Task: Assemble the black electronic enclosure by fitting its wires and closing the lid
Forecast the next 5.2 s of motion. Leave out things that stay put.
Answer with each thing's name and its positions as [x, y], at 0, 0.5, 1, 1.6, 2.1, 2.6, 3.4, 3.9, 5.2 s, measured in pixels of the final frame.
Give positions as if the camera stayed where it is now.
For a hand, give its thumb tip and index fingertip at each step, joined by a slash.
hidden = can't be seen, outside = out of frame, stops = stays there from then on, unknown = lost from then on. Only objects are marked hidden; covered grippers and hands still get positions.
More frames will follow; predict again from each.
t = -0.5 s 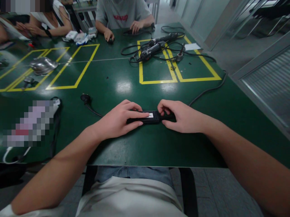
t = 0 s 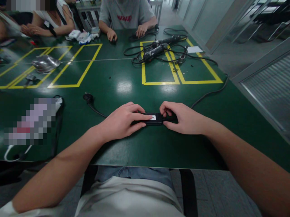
black enclosure lid with white label: [151, 118] [143, 108] [144, 108] [144, 108] [144, 108] [142, 107] [151, 117] [143, 108] [141, 107]
left hand: [144, 124]/[153, 119] [137, 112]/[138, 111] [139, 120]/[137, 121] [140, 119]/[138, 121] [140, 120]/[138, 123] [138, 112]/[144, 107] [144, 124]/[153, 118] [139, 112]/[142, 109] [138, 112]/[144, 108]
right hand: [166, 123]/[164, 118] [161, 122]/[163, 118] [161, 121]/[161, 121] [162, 120]/[163, 122] [163, 120]/[164, 122] [161, 118]/[162, 117] [167, 124]/[163, 116] [161, 122]/[162, 118] [164, 121]/[164, 121]

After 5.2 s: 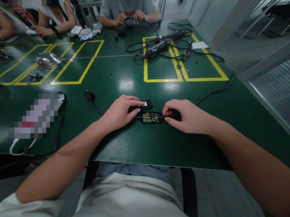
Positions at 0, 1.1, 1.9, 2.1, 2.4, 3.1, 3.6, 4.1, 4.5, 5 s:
black enclosure lid with white label: [143, 104] [151, 110] [145, 106] [145, 107] [146, 106] [147, 107] [150, 106] [152, 114] [145, 106] [145, 106]
left hand: [139, 109]/[145, 105] [145, 117]/[151, 109] [139, 111]/[141, 106] [140, 112]/[140, 112] [140, 119]/[138, 120] [141, 112]/[146, 111] [144, 114]/[151, 104] [146, 119]/[154, 114] [140, 111]/[141, 107] [139, 116]/[138, 118]

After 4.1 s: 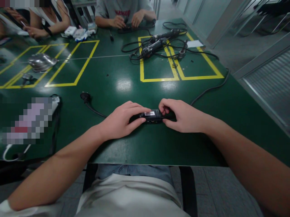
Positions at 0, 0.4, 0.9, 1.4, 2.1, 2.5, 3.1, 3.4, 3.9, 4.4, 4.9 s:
black enclosure lid with white label: [150, 114] [142, 106] [142, 106] [142, 106] [142, 106] [142, 106] [142, 106] [139, 104] [150, 115] [149, 117] [150, 114]
left hand: [144, 119]/[151, 114] [138, 112]/[139, 107] [137, 117]/[135, 118] [137, 118]/[135, 120] [136, 119]/[135, 121] [138, 119]/[137, 122] [136, 117]/[140, 116] [135, 109]/[138, 104] [143, 122]/[153, 116] [145, 125]/[152, 118] [146, 121]/[152, 111]
right hand: [164, 121]/[164, 115] [161, 120]/[162, 118] [160, 116]/[160, 117] [161, 116]/[161, 118] [162, 118]/[162, 119] [161, 121]/[159, 115] [162, 120]/[159, 115] [160, 124]/[157, 113] [158, 127]/[152, 106] [157, 124]/[156, 118] [156, 122]/[155, 114]

